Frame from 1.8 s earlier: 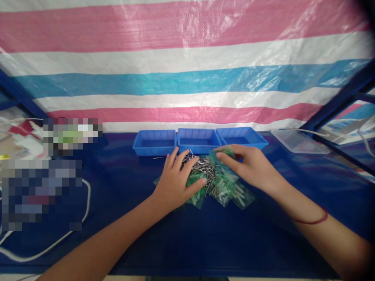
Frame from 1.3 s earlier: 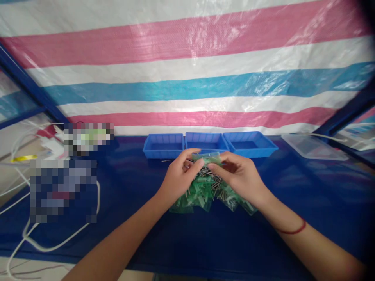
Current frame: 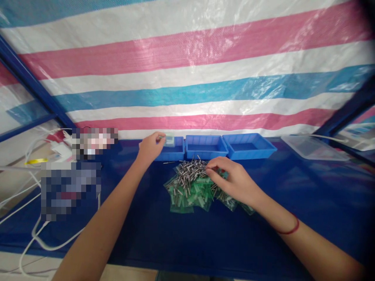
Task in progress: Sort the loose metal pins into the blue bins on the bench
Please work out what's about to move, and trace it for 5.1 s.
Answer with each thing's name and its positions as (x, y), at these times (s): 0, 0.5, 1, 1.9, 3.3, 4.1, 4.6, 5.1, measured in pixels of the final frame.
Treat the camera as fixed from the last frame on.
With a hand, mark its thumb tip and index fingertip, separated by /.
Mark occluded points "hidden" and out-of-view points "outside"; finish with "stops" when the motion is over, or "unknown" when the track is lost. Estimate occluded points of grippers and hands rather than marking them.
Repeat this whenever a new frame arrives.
small green plastic bag of pins: (168, 140) (161, 150) (161, 150) (161, 150) hidden hidden hidden hidden
small green plastic bag of pins: hidden (198, 173) (203, 161) (207, 169) (167, 148) (162, 149) stops
small green plastic bag of pins: hidden hidden hidden hidden (200, 195) (196, 162) (210, 161) (187, 162)
left hand: (165, 140)/(165, 138) (193, 160)/(195, 154) (205, 167)/(203, 170) (204, 176)/(210, 159) (174, 146)/(175, 146) (199, 170)/(197, 171) (199, 174)/(200, 160) (190, 162)/(187, 156)
right hand: (208, 173)/(205, 171) (208, 175)/(202, 174) (207, 170)/(209, 170) (211, 162)/(210, 159) (199, 208)/(194, 191) (212, 162)/(210, 168) (214, 163)/(217, 167) (206, 178)/(202, 165)

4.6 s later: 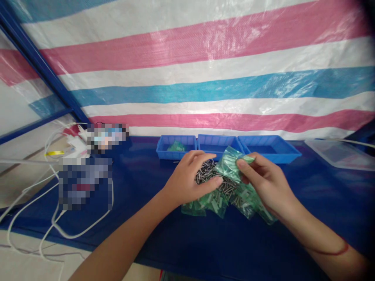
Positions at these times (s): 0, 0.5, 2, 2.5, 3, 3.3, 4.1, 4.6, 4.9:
small green plastic bag of pins: (233, 164) (206, 163) (185, 145) (179, 147) (179, 147) (179, 147) hidden hidden hidden
small green plastic bag of pins: hidden hidden (221, 202) (223, 182) (222, 167) (227, 174) (168, 133) (173, 145) (171, 142)
left hand: (219, 177)/(219, 162) (207, 163)/(203, 156) (187, 143)/(185, 145) (221, 164)/(217, 168) (219, 171)/(220, 170) (220, 182)/(229, 171) (173, 134)/(167, 128) (171, 143)/(170, 140) (168, 140)/(169, 136)
right hand: (235, 165)/(238, 170) (226, 181)/(221, 168) (213, 208)/(214, 197) (231, 181)/(227, 186) (238, 163)/(234, 175) (230, 169)/(229, 174) (229, 181)/(224, 166) (219, 192)/(213, 190) (203, 213)/(200, 208)

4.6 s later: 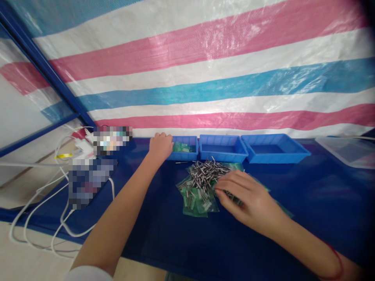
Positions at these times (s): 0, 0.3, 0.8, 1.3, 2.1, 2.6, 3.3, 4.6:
small green plastic bag of pins: (206, 202) (206, 202) (198, 200) (212, 175) (213, 178) (225, 174) (175, 133) (178, 147)
left hand: (172, 143)/(172, 141) (169, 140)/(171, 137) (184, 147)/(186, 146) (220, 181)/(218, 175) (215, 168)/(214, 168) (219, 180)/(222, 183) (178, 139)/(174, 133) (227, 184)/(226, 172)
right hand: (219, 193)/(213, 191) (203, 214)/(200, 209) (199, 206)/(196, 202) (225, 174)/(219, 171) (227, 184)/(218, 174) (230, 165)/(222, 181) (228, 167)/(223, 170) unknown

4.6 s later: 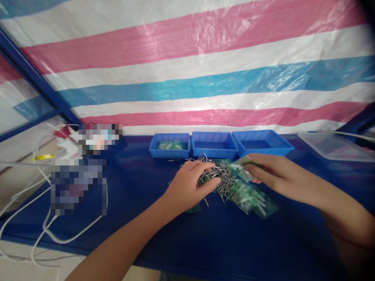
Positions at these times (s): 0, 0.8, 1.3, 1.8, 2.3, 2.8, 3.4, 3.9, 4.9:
small green plastic bag of pins: hidden (214, 173) (204, 162) (215, 167) (166, 131) (175, 140) hidden hidden hidden
small green plastic bag of pins: (192, 208) (192, 208) (192, 208) (192, 208) (192, 208) (192, 208) (192, 190) (202, 176) (203, 177)
left hand: (218, 182)/(217, 169) (201, 158)/(210, 168) (202, 165)/(204, 163) (214, 175)/(217, 171) (167, 132)/(163, 127) (180, 138)/(176, 137) (196, 175)/(200, 175) (204, 178)/(199, 179) (201, 175)/(206, 173)

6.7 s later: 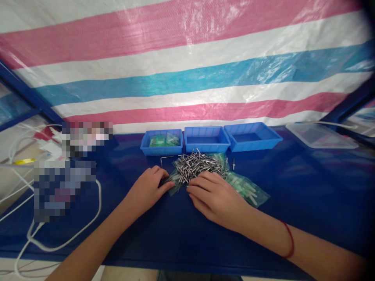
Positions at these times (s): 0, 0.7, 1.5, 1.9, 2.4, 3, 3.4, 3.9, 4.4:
small green plastic bag of pins: (172, 183) (201, 156) (201, 164) (202, 164) (151, 129) (157, 140) hidden hidden hidden
small green plastic bag of pins: hidden hidden hidden hidden (236, 189) (233, 191) (232, 186) (228, 173) (209, 166)
left hand: (174, 183)/(169, 180) (199, 160)/(199, 161) (197, 167)/(201, 165) (200, 168)/(195, 150) (152, 130)/(144, 125) (224, 192)/(220, 175) (228, 209)/(222, 201) (228, 192)/(214, 164) (200, 167)/(204, 165)
right hand: (192, 195)/(189, 196) (201, 164)/(200, 168) (210, 159)/(206, 179) (207, 162)/(206, 172) (220, 151)/(217, 147) (232, 186)/(240, 182) (231, 184)/(233, 181) (230, 174)/(234, 172) (218, 155)/(213, 178)

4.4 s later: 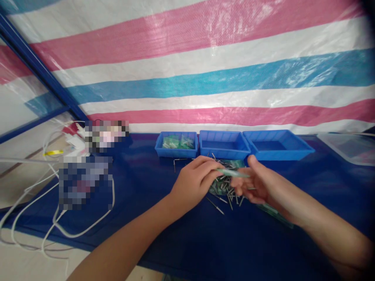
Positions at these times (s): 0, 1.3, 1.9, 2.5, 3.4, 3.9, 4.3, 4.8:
small green plastic bag of pins: (233, 173) (175, 135) hidden hidden hidden hidden hidden hidden
small green plastic bag of pins: (278, 215) (282, 208) (260, 189) (234, 167) (233, 171) (202, 140) (184, 139) (177, 140)
left hand: (221, 172)/(225, 171) (175, 129)/(173, 128) (212, 151)/(211, 145) (234, 173)/(230, 173) (221, 172)/(235, 169) (199, 147)/(195, 137) (182, 138)/(181, 135) (228, 180)/(227, 164)
right hand: (242, 162)/(233, 185) (265, 200)/(271, 194) unknown

